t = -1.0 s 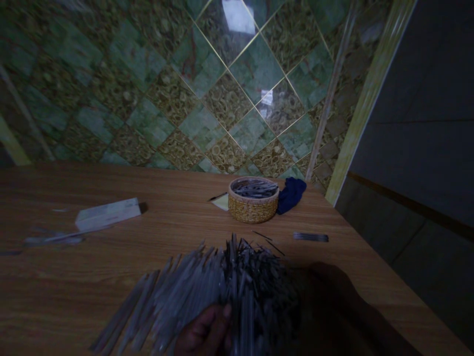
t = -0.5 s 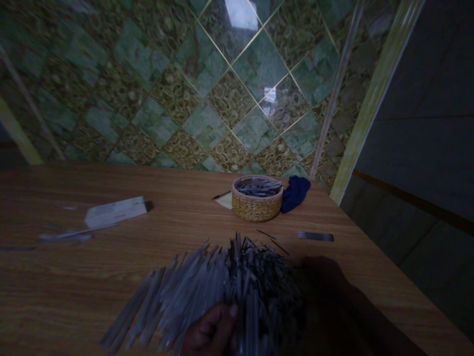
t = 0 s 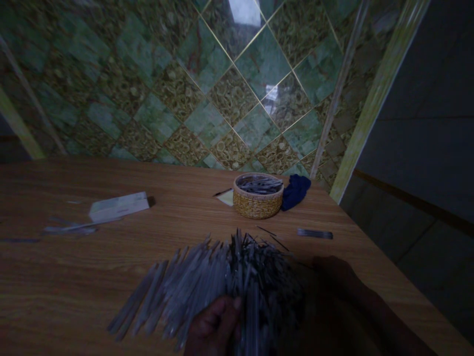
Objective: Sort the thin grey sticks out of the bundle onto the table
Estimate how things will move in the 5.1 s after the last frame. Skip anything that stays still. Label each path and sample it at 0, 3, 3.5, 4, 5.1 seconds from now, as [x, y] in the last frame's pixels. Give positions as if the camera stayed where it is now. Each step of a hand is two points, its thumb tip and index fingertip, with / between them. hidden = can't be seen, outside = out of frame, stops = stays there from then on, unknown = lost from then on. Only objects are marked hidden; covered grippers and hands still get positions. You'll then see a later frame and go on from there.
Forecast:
thin translucent grey stick: [240, 294] hidden [259, 323] [258, 320] [247, 321]
right hand: [318, 271]/[315, 273] [289, 263]/[278, 261] [281, 287]/[270, 279] [303, 270]/[298, 271] [295, 289]/[294, 291]

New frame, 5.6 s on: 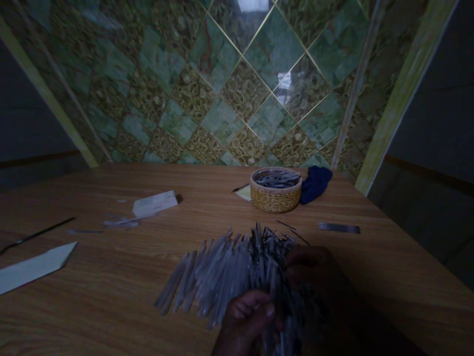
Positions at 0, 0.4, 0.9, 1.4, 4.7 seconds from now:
thin translucent grey stick: [273, 295] [281, 299] [285, 306] [290, 313] [291, 311]
left hand: [273, 305]/[274, 313] [276, 316]/[278, 324] [280, 319]/[280, 336] [282, 329]/[281, 341] [292, 336]/[278, 340]
right hand: [285, 272]/[288, 273] [291, 271]/[288, 269] [298, 281]/[294, 279] [301, 289]/[302, 295] [299, 288]/[305, 293]

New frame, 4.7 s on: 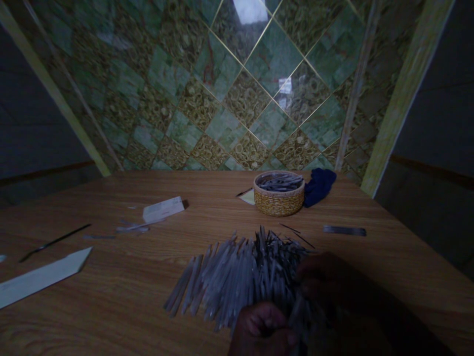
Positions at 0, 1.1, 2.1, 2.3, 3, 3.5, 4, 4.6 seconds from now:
thin translucent grey stick: [295, 312] [289, 310] [282, 305] [282, 302] [279, 304] [278, 305] [267, 297] [263, 301]
left hand: [296, 337]/[283, 342] [284, 321]/[281, 340] [286, 307]/[279, 319] [284, 307]/[278, 313] [283, 307]/[277, 312] [282, 307]/[276, 312] [271, 295]/[267, 296] [262, 290]/[253, 290]
right hand: [303, 290]/[310, 296] [301, 286]/[307, 291] [331, 283]/[333, 297] [338, 300]/[339, 314] unknown

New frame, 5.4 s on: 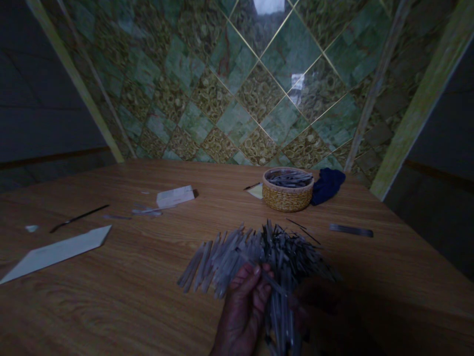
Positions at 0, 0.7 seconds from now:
thin translucent grey stick: [273, 283] [264, 273]
right hand: [295, 310]/[298, 310] [291, 299]/[294, 296]

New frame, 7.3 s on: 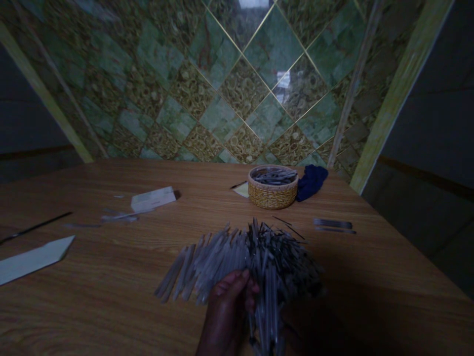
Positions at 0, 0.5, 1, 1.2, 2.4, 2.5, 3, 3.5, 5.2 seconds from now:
left hand: [253, 272]/[252, 284] [252, 273]/[252, 286] [253, 272]/[253, 287] [253, 272]/[253, 286] [258, 274]/[258, 289] [258, 274]/[258, 289] [262, 277]/[262, 294] [265, 278]/[265, 296] [262, 274]/[262, 281]

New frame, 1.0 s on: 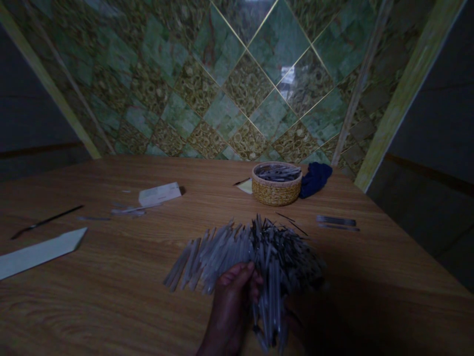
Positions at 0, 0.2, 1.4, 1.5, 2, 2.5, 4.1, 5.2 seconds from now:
left hand: [257, 264]/[256, 278] [256, 264]/[257, 277] [261, 266]/[261, 280] [261, 266]/[261, 280] [265, 269]/[265, 285] [268, 270]/[268, 287] [266, 266]/[265, 272] [263, 266]/[260, 268]
right hand: [289, 309]/[286, 295] [286, 307]/[285, 293] [287, 299]/[289, 308] [287, 299]/[289, 308] [287, 303]/[290, 308] [286, 300]/[287, 307] [301, 321]/[298, 302] [303, 323]/[300, 329]

